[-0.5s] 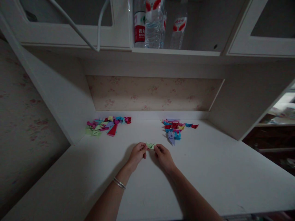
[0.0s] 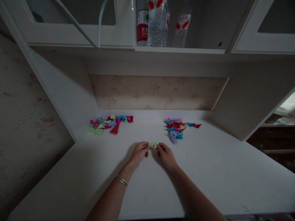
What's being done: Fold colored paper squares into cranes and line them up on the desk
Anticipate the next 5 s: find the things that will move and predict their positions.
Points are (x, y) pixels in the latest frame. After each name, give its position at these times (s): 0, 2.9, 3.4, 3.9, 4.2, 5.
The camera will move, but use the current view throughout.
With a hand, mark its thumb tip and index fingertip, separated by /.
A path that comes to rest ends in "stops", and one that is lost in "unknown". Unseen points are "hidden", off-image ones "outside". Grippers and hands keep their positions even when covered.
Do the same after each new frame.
small light green origami: (153, 145) hidden (203, 126) stops
left hand: (151, 145)/(150, 146) (152, 147)/(152, 149) (153, 149)/(154, 150) (153, 151)/(155, 151) (153, 152)/(155, 151) (150, 151)/(153, 150)

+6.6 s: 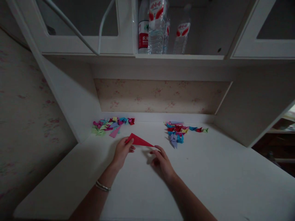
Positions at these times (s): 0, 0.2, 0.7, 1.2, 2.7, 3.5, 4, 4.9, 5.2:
long red folded paper triangle: (139, 141) (144, 148) stops
left hand: (133, 139)/(133, 138) (142, 147)/(141, 146) (145, 150)/(147, 152) (144, 150)/(146, 152) (144, 151)/(145, 153) (144, 151)/(145, 154) (144, 151)/(145, 154) (142, 150)/(142, 151) (140, 148)/(141, 150)
right hand: (155, 150)/(154, 147) (155, 151)/(153, 151) (156, 151)/(154, 154) stops

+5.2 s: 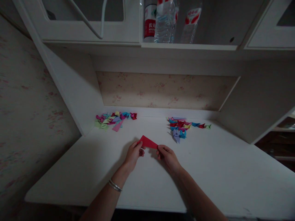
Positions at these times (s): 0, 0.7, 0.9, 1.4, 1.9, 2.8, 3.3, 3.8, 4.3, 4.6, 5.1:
long red folded paper triangle: (148, 142) (147, 141) (147, 141) (144, 134) (157, 129) (182, 117) stops
left hand: (144, 142)/(144, 144) (141, 140)/(142, 140) (138, 139)/(139, 141) (139, 130)/(137, 134) (152, 123)/(151, 123) (178, 117)/(178, 116) (176, 116)/(176, 116) (164, 129)/(164, 130) (147, 143)/(147, 146) (145, 145)/(145, 148) (145, 145)/(145, 147)
right hand: (158, 146)/(157, 150) (158, 142)/(159, 144) (158, 140)/(158, 142) (158, 136)/(155, 138) (163, 132)/(161, 135) (159, 136)/(158, 139) (159, 139)/(157, 140) (159, 139)/(157, 141) (156, 142)/(155, 145) (158, 146)/(156, 148) (159, 148)/(157, 151)

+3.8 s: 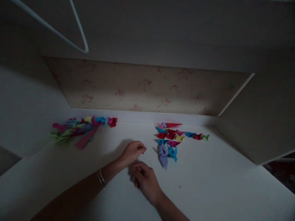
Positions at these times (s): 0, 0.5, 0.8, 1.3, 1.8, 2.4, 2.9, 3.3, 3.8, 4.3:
left hand: (146, 149)/(146, 150) (111, 184)/(112, 186) (104, 192)/(107, 192) (103, 192)/(105, 192) (103, 192)/(105, 192) (104, 191)/(106, 190) (104, 191)/(107, 190) (108, 183)/(109, 186) (106, 178)/(110, 177) (107, 176)/(110, 176)
right hand: (134, 169)/(132, 172) (127, 179)/(126, 181) (128, 187)/(128, 186) (128, 195)/(127, 194) (128, 195)/(127, 194) (127, 195)/(127, 195) (126, 196)/(125, 194) (115, 161)/(113, 161) (106, 134)/(107, 129) (111, 130)/(110, 130)

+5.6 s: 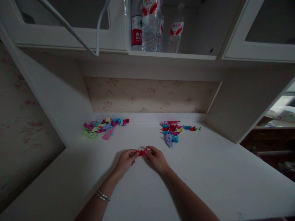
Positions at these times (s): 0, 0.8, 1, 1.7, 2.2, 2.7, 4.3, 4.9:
right hand: (146, 151)/(145, 149) (146, 151)/(145, 153) (147, 151)/(145, 153) stops

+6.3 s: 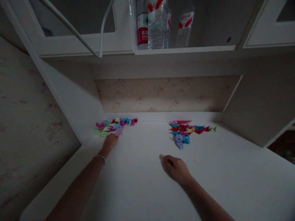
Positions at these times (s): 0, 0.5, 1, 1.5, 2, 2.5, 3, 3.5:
long pink folded paper triangle: (118, 132) (119, 132) (132, 133) (153, 153) (155, 154) (154, 152) stops
left hand: (118, 137)/(117, 138) (118, 138)/(115, 136) (128, 135)/(128, 137) (149, 154)/(151, 151) (149, 156)/(150, 157) (147, 154)/(147, 151) (148, 157)/(145, 148) (148, 157)/(146, 149)
right hand: (166, 161)/(163, 162) (166, 161)/(163, 163) (162, 154)/(161, 156) (159, 151)/(158, 153) (162, 152)/(161, 156) stops

